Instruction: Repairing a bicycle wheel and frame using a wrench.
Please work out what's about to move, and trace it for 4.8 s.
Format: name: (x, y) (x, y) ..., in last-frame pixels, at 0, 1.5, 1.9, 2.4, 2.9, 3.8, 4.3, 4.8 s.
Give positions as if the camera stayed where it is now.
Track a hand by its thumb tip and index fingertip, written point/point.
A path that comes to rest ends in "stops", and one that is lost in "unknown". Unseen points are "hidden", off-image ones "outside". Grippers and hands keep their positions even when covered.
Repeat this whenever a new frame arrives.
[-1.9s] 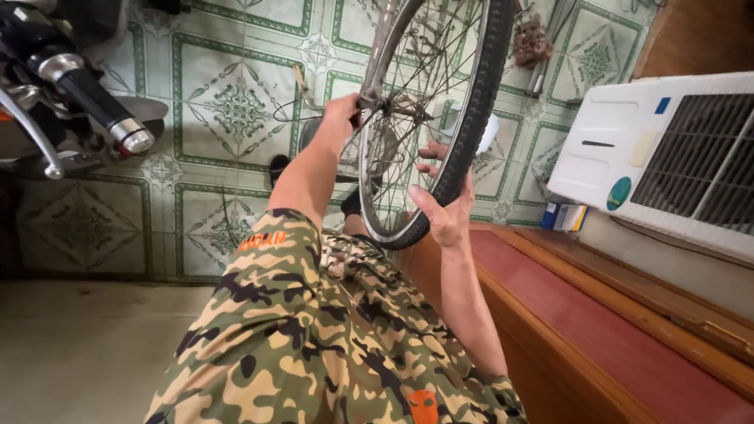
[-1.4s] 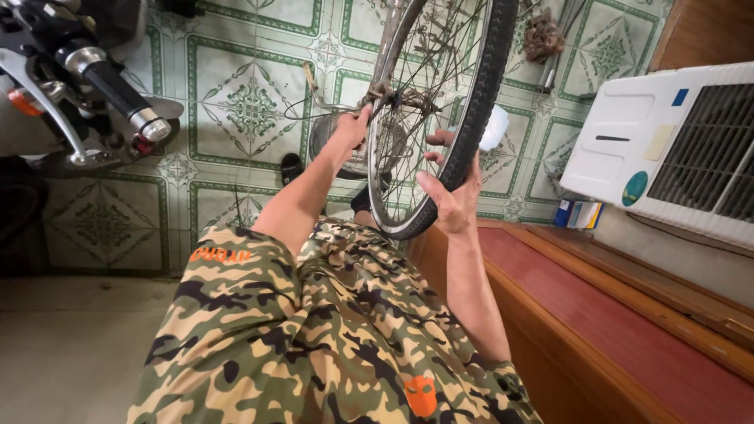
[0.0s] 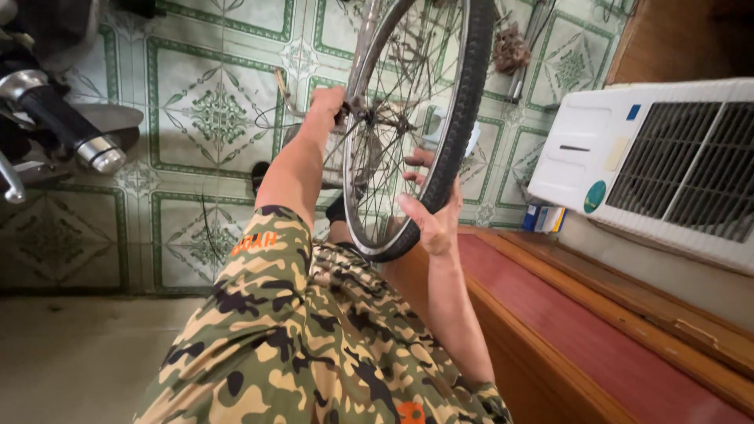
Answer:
small dark metal wrench: (341, 111) (369, 118) (368, 93) (346, 125) (349, 137) (357, 94) (340, 129) (351, 133)
left hand: (343, 86)/(346, 98) (368, 108)/(372, 100) (380, 53)/(371, 42) (351, 81)/(348, 81) (347, 138)/(354, 140) (365, 61)/(365, 62) (335, 124)/(337, 124) (354, 147)/(347, 130)
right hand: (403, 197)/(424, 152) (412, 202)/(436, 160) (415, 198)/(443, 150) (418, 192)/(442, 146) (418, 193)/(443, 147) (414, 181)/(436, 135) (414, 187)/(438, 139) (418, 189)/(441, 143)

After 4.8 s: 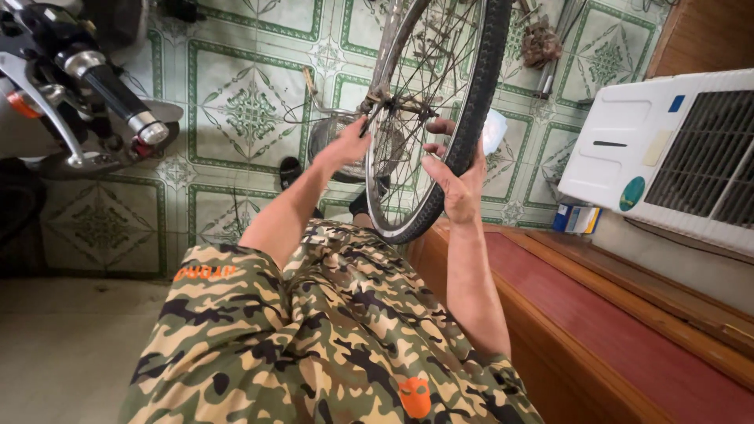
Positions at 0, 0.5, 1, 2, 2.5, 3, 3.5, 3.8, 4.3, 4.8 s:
small dark metal wrench: (369, 121) (375, 90) (370, 94) (361, 104) (380, 88) (366, 114) (379, 87) (381, 96) (365, 112) (380, 82)
left hand: (371, 135)/(365, 119) (380, 66)/(383, 57) (389, 97)/(376, 108) (354, 99)/(358, 91) (377, 73)/(371, 69) (360, 118)/(352, 135) (381, 60)/(377, 50) (353, 93)/(349, 86) (356, 119)/(352, 129) (379, 57)/(376, 56)
right hand: (427, 161)/(451, 116) (420, 161)/(441, 116) (422, 162)/(443, 121) (420, 154)/(438, 115) (424, 160)/(441, 121) (421, 163)/(439, 126) (424, 162)/(439, 122) (423, 161)/(441, 123) (419, 158)/(434, 124) (421, 158)/(434, 121)

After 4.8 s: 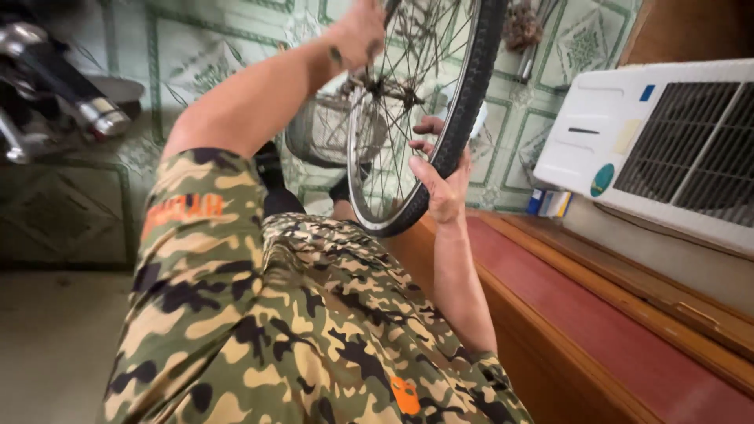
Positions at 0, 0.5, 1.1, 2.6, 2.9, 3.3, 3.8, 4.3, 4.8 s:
small dark metal wrench: (369, 71) (350, 101) (370, 69) (355, 95) (344, 98) (347, 96) (352, 94) (355, 93) (359, 90)
left hand: (369, 44)/(365, 42) (341, 106)/(336, 120) (370, 47)/(379, 35) (342, 106)/(338, 121) (337, 113)/(339, 108) (342, 117)/(339, 114) (341, 118)/(335, 114) (343, 125)/(345, 119) (355, 120)/(346, 119)
right hand: (417, 160)/(431, 121) (416, 161)/(433, 120) (415, 162)/(433, 120) (405, 172)/(421, 130) (402, 167)/(422, 124) (408, 162)/(425, 120) stops

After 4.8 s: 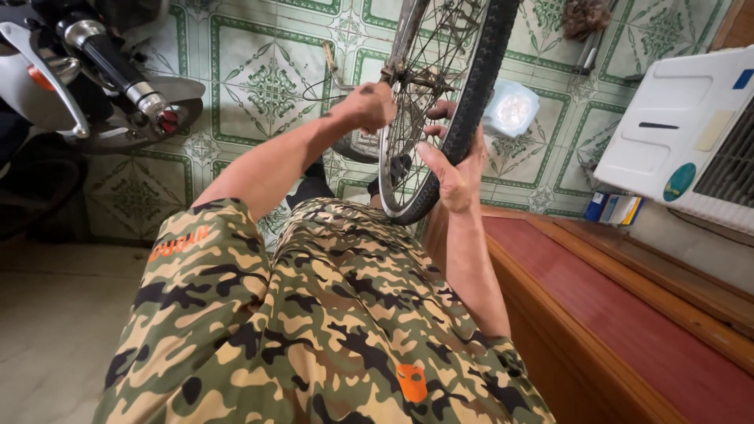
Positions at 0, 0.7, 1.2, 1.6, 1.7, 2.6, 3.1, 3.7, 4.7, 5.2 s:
small dark metal wrench: (390, 82) (387, 81) (386, 88) (380, 92) (378, 93) (382, 90) (384, 88) (389, 85) (384, 74) (388, 74)
left hand: (386, 112)/(377, 112) (384, 100)/(378, 108) (390, 104)/(384, 103) (380, 107)/(373, 103) (379, 110)/(374, 109) (383, 101)/(378, 105) (386, 111)/(382, 107) (386, 94)/(382, 104) (382, 76)/(379, 71) (382, 75)/(384, 74)
right hand: (423, 148)/(444, 105) (423, 145)/(443, 103) (424, 146)/(444, 101) (426, 147)/(445, 103) (426, 147)/(447, 102) (426, 145)/(445, 102) (426, 145)/(446, 103) (422, 148)/(448, 104) (413, 165)/(436, 120) (415, 167)/(433, 123)

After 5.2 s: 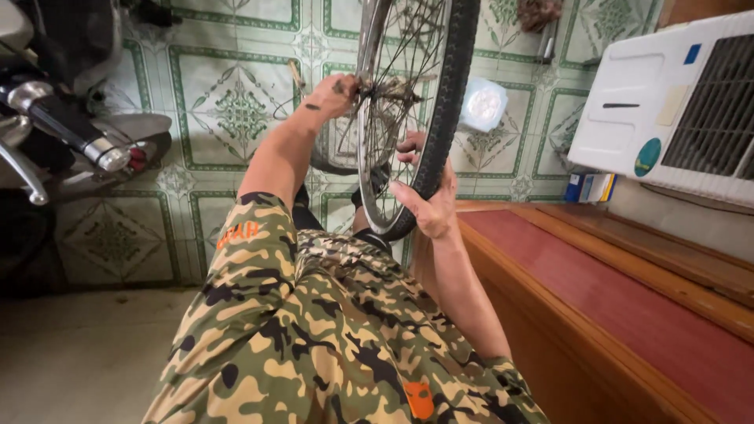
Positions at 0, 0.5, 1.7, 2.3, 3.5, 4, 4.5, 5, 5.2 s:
small dark metal wrench: (358, 90) (357, 101) (363, 107) (356, 95) (360, 98) (355, 106) (356, 111) (359, 108) (362, 104)
left hand: (352, 91)/(354, 90) (350, 116)/(349, 112) (351, 127)/(344, 133) (344, 93)/(346, 76) (356, 102)/(355, 110) (338, 120)/(341, 107) (356, 140)/(353, 126) (365, 129)/(358, 125) (368, 118)/(360, 119)

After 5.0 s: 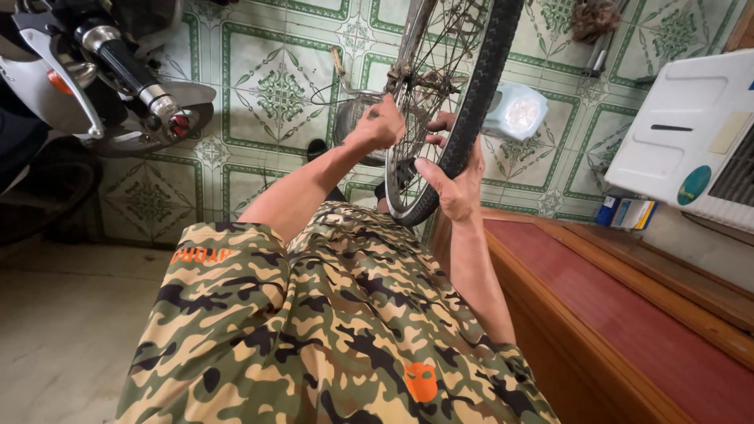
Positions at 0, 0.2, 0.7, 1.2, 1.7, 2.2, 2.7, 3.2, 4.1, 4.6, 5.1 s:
small dark metal wrench: (395, 93) (398, 90) (395, 90) (395, 74) (401, 61) (406, 72) (386, 83) (397, 61) (405, 66) (398, 61) (392, 53)
left hand: (398, 114)/(391, 111) (402, 104)/(394, 105) (396, 106)/(393, 117) (387, 76)/(388, 59) (397, 32)/(401, 23) (380, 75)/(372, 70) (379, 76)/(375, 75) (386, 36)/(389, 26) (393, 54)/(381, 47) (386, 52)/(382, 49) (383, 35)/(382, 31)
right hand: (421, 162)/(442, 117) (421, 161)/(441, 118) (430, 145)/(452, 99) (427, 152)/(445, 103) (424, 151)/(442, 103) (426, 150)/(446, 106) (431, 142)/(448, 98) (429, 147)/(443, 103) (426, 148)/(443, 112) (427, 159)/(449, 119) (419, 164)/(442, 122)

